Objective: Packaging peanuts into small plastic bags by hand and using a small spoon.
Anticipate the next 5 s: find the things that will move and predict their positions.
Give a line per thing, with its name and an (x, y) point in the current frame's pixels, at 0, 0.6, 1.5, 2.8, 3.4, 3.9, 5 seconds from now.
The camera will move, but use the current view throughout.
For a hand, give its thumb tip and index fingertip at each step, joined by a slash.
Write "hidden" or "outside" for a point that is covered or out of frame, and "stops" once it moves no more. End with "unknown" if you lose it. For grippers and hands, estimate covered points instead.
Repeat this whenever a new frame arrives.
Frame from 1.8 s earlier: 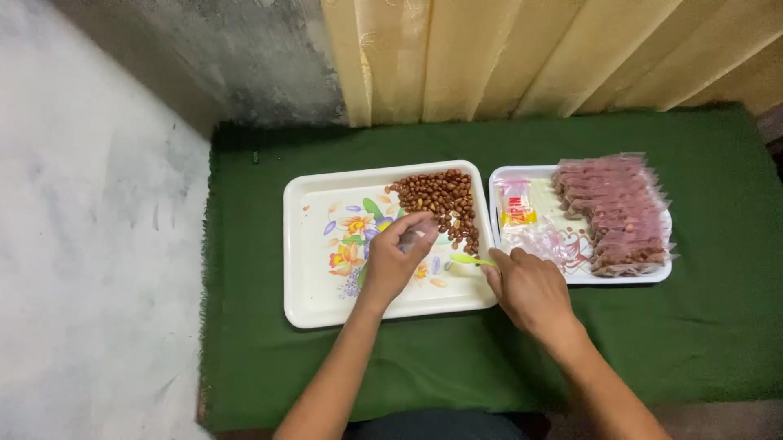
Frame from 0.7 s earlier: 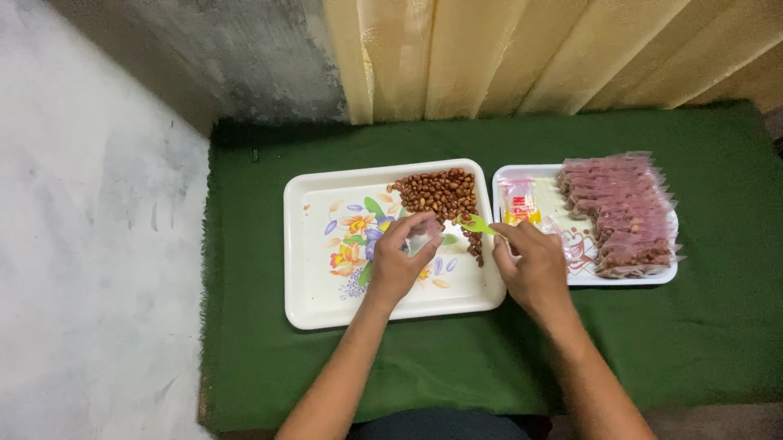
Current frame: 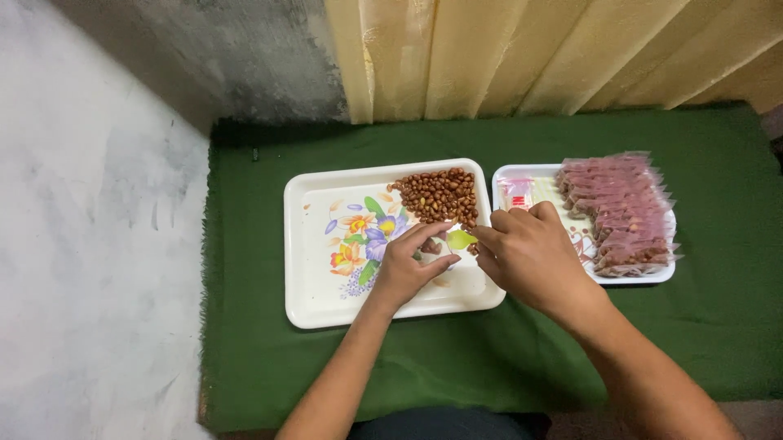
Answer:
small lime-green plastic spoon: (469, 240) (461, 233) (464, 232) (465, 221) (472, 238) (472, 242) (449, 223)
small clear zip bag filled with peanuts: (429, 246) (415, 232) (429, 239) (407, 229) (428, 242) (431, 243) (397, 228)
left hand: (459, 261)/(451, 226) (437, 233)/(425, 210) (451, 246)/(443, 215) (429, 228)/(414, 205) (452, 252)/(444, 219) (455, 254)/(450, 222) (416, 223)/(404, 203)
right hand: (483, 242)/(479, 234) (473, 241)/(473, 239) (479, 241)/(472, 232) (479, 233)/(475, 225) (489, 246)/(481, 238) (494, 248)/(487, 240) (459, 235)/(456, 230)

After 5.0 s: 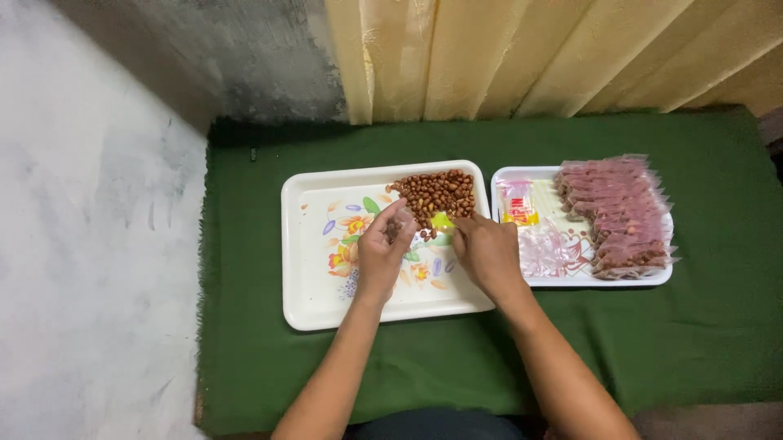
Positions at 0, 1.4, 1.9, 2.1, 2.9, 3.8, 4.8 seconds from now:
small lime-green plastic spoon: (448, 222) (480, 223) (447, 226) (444, 222) (466, 230) (469, 225) (473, 230)
small clear zip bag filled with peanuts: (396, 227) (402, 230) (396, 227) (395, 227) (429, 237) (417, 236) (403, 229)
left hand: (415, 222)/(403, 202) (424, 228)/(409, 201) (417, 223)/(402, 201) (417, 224)/(402, 200) (451, 246)/(444, 212) (442, 240)/(432, 211) (417, 222)/(405, 201)
right hand: (458, 234)/(455, 230) (492, 235)/(489, 227) (456, 234)/(456, 244) (454, 228)/(451, 227) (484, 237)/(480, 229) stops

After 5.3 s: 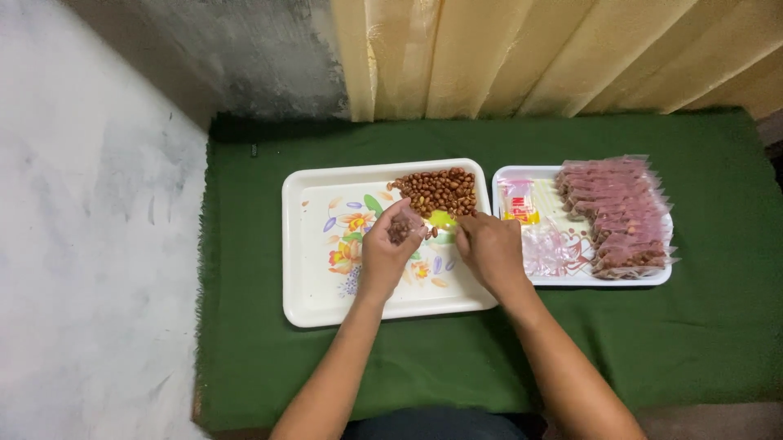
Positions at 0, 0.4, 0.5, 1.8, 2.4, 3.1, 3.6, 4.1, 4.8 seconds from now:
small lime-green plastic spoon: (449, 220) (445, 217) (449, 216) (463, 219) (453, 222) (451, 232) (455, 237) (472, 244) (472, 244)
small clear zip bag filled with peanuts: (403, 227) (403, 227) (401, 227) (412, 233) (418, 236) (419, 236) (408, 228) (420, 237) (430, 238)
left hand: (426, 229)/(408, 202) (426, 229)/(408, 203) (426, 229)/(409, 204) (436, 237)/(423, 207) (441, 246)/(433, 210) (442, 243)/(434, 206) (412, 223)/(412, 198) (439, 247)/(429, 207) (428, 235)/(434, 224)
right hand: (462, 228)/(459, 231) (458, 223)/(454, 220) (462, 224)/(458, 220) (479, 229)/(472, 220) (470, 235)/(463, 226) (464, 241)/(458, 234) (476, 250)/(465, 243) (445, 248)/(453, 242) (447, 243)/(449, 241)

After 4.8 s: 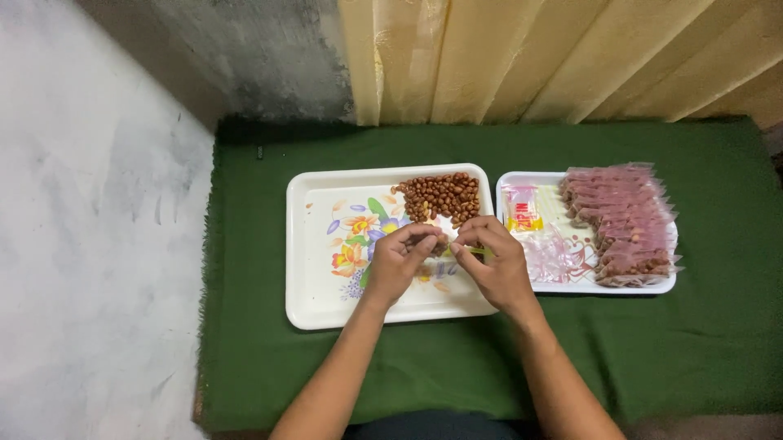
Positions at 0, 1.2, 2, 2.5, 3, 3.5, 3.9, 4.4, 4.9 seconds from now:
small clear zip bag filled with peanuts: (434, 243) (450, 249) (507, 261) (580, 237) (581, 220) (585, 220) (588, 221) hidden hidden
left hand: (433, 240)/(439, 229) (450, 245)/(455, 240) (512, 261)/(511, 253) (580, 251)/(579, 222) (577, 227)/(572, 214) (585, 233)/(568, 226) (589, 233)/(571, 224) (517, 205)/(508, 203) (484, 221)/(481, 217)
right hand: (451, 248)/(454, 246) (461, 252)/(461, 245) (514, 262)/(514, 258) (599, 239)/(600, 234) (590, 222)/(592, 213) (597, 217)/(601, 214) (603, 219)/(610, 213) (557, 257)/(548, 232) (549, 260)/(541, 234)

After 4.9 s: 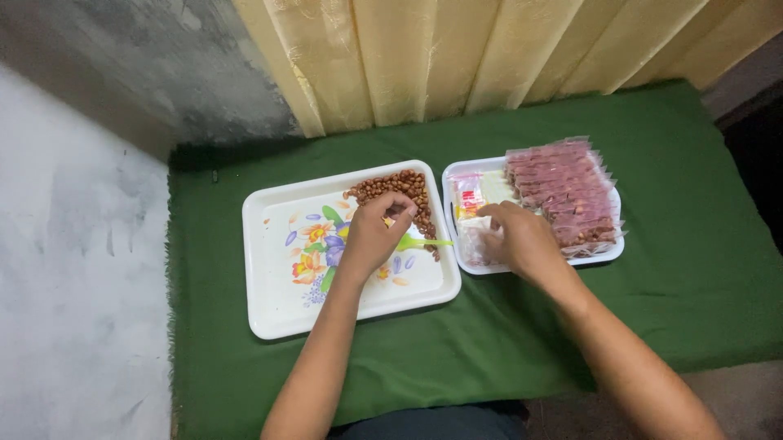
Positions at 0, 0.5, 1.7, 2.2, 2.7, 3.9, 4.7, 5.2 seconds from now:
small empty clear zip bag: (487, 237) (498, 232) (426, 240) (414, 236) (415, 242) (410, 241) (405, 244) (403, 245)
left hand: (416, 213)/(414, 210) (425, 227)/(427, 218) (441, 258)/(425, 220) (420, 250)/(405, 217) (417, 260)/(404, 225) (408, 251)/(403, 231) (397, 250)/(398, 228) (396, 246)/(399, 229)
right hand: (489, 243)/(479, 219) (506, 222)/(499, 210) (430, 239)/(426, 222) (431, 234)/(432, 211) (421, 248)/(430, 223) (419, 248)/(425, 221) (413, 249)/(410, 243) (405, 259)/(418, 239)

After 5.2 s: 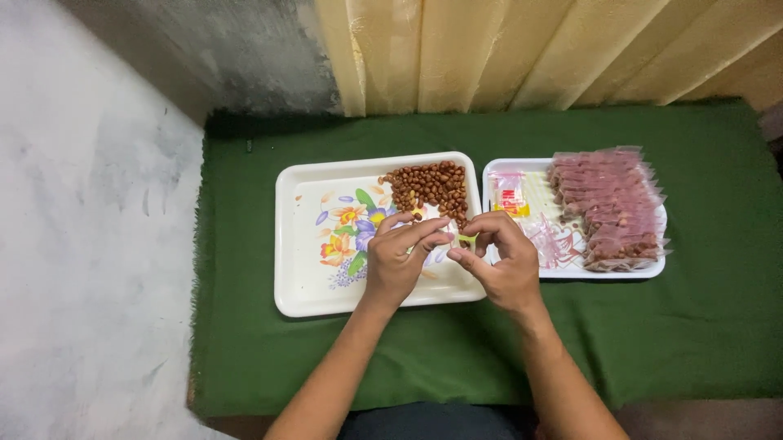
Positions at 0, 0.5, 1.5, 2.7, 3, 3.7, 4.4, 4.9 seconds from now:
small lime-green plastic spoon: (462, 238) (462, 238) (462, 238) (462, 238) (462, 238) (462, 238) (462, 238) (430, 229)
small empty clear zip bag: (450, 237) (453, 239) (451, 231) (444, 241) (441, 241) (436, 238) (433, 238) (406, 233)
left hand: (445, 237)/(449, 220) (453, 244)/(455, 226) (438, 238)/(438, 210) (450, 258)/(450, 220) (449, 257)/(448, 224) (446, 259)/(442, 222) (438, 254)/(432, 221) (424, 240)/(413, 210)
right hand: (449, 251)/(465, 232) (450, 250)/(463, 234) (460, 244)/(462, 239) (445, 253)/(447, 245) (442, 250)/(441, 247) (442, 250)/(438, 244) (451, 244)/(446, 225) (454, 238)/(451, 227)

